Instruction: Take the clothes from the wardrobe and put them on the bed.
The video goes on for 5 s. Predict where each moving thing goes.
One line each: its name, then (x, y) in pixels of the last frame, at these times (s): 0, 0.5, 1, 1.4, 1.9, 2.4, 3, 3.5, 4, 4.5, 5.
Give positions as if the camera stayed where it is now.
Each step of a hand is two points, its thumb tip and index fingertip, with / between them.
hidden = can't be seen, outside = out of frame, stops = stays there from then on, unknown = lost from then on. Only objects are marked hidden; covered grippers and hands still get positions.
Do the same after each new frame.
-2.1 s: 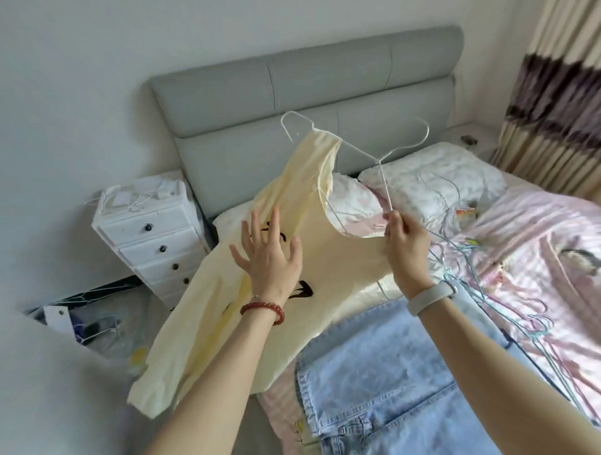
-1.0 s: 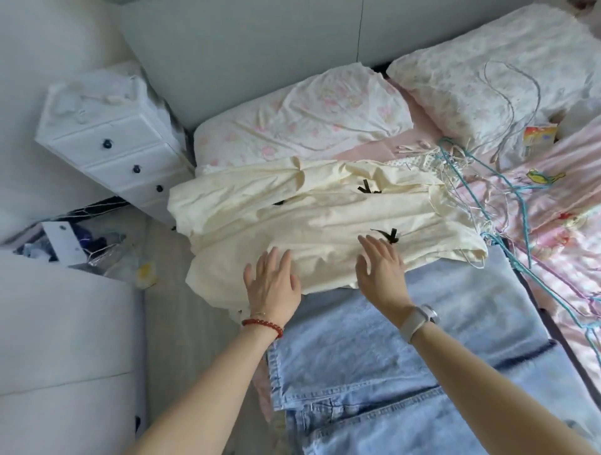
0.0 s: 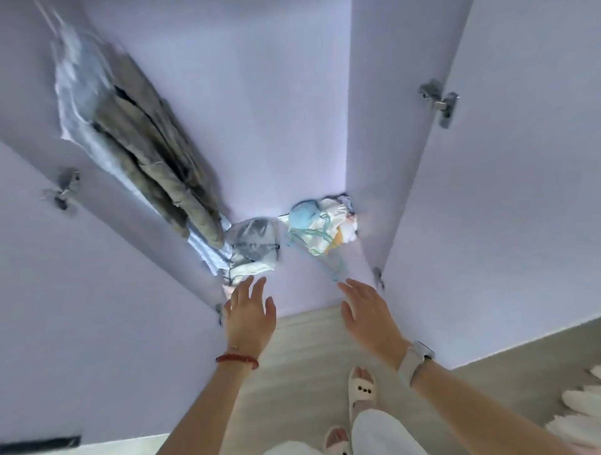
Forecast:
camouflage trousers on hanger: (160, 155) (160, 155) (153, 160) (170, 150) (184, 127) (202, 95) (274, 226) (351, 342) outside outside hidden
left hand: (267, 295)/(261, 273) (123, 200)/(110, 185) (54, 115)/(35, 93) (85, 126)/(55, 96) (93, 120)/(64, 91) (159, 105)/(151, 83) (254, 158)/(263, 152) (388, 308)/(380, 311) outside unknown
right hand: (342, 300)/(339, 279) (194, 186)/(188, 178) (68, 80)/(54, 79) (110, 55)/(96, 58) (157, 36)/(167, 55) (203, 33)/(214, 50) (303, 183)/(308, 198) (414, 398)/(410, 405) outside unknown

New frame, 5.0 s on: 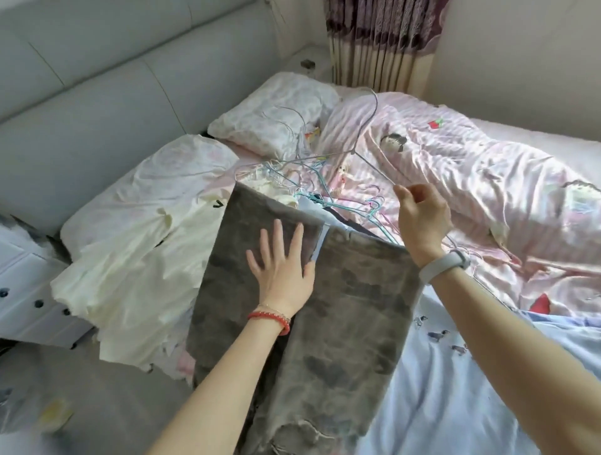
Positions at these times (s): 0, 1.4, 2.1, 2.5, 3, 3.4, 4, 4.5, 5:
camouflage trousers on hanger: (300, 319) (303, 301) stops
left hand: (309, 259)/(297, 221) outside unknown
right hand: (400, 181)/(401, 188) outside unknown

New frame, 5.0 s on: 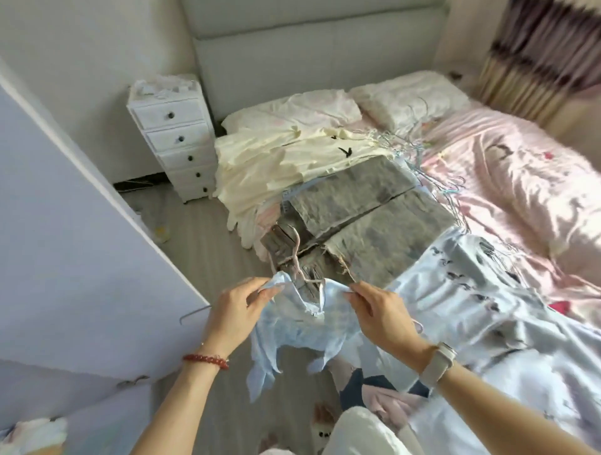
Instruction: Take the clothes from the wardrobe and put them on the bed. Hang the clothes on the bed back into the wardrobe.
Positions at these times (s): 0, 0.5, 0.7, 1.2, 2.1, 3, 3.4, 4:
blue gingham dress on hanger: (300, 324) (374, 383) (358, 394) (265, 233) (289, 92) (387, 158) stops
left hand: (277, 287)/(275, 284) (367, 317)/(351, 324) (365, 323)/(335, 317) (237, 155)/(231, 142) (294, 112)/(288, 104) (308, 127)/(310, 120) (332, 206)/(336, 196) (478, 307)/(484, 294)
right hand: (350, 291)/(354, 300) (450, 404)/(461, 431) (431, 424)/(431, 448) (305, 192)/(305, 196) (362, 81)/(359, 84) (363, 128)/(367, 126) (393, 225)/(400, 219) (559, 397)/(564, 389)

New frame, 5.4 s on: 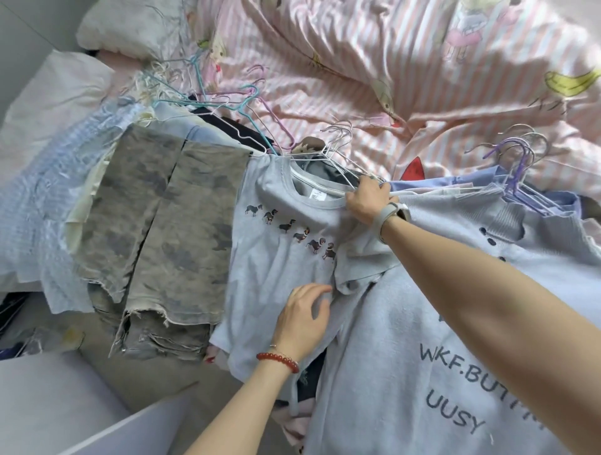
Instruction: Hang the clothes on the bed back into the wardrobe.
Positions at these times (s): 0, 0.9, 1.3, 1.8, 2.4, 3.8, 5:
light grey dog-print T-shirt on hanger: (286, 258) (328, 336) (217, 434) outside outside outside outside
black polo shirt on hanger: hidden (310, 245) (310, 245) hidden hidden hidden (300, 263)
left hand: (325, 295)/(332, 284) (315, 301)/(311, 311) outside unknown
right hand: (353, 190)/(360, 188) (433, 323)/(425, 318) (224, 384)/(229, 384) outside unknown

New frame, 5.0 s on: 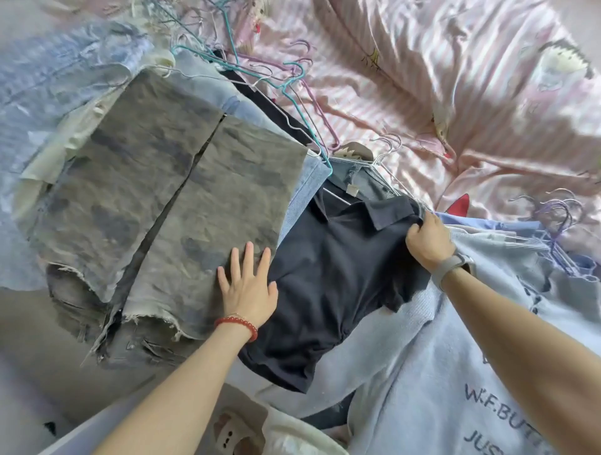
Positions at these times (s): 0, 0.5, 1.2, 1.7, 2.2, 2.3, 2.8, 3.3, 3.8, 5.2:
black polo shirt on hanger: (329, 277) (317, 293) (339, 350) outside hidden hidden hidden hidden hidden hidden
left hand: (273, 281)/(265, 245) (271, 275)/(264, 245) (324, 289)/(311, 302) (0, 454)/outside outside unknown
right hand: (417, 228)/(423, 216) (410, 269)/(407, 278) (510, 336)/(497, 369) (162, 273)/(184, 292) outside outside unknown

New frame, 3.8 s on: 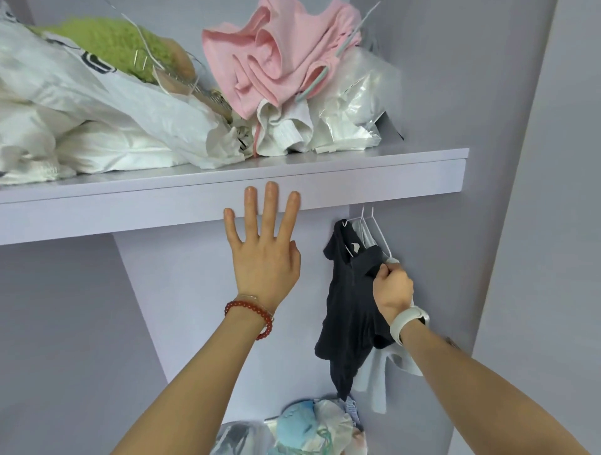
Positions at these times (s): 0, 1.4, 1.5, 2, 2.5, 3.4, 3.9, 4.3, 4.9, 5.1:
black polo shirt on hanger: (352, 305) hidden hidden hidden hidden hidden hidden hidden (371, 331) (371, 331)

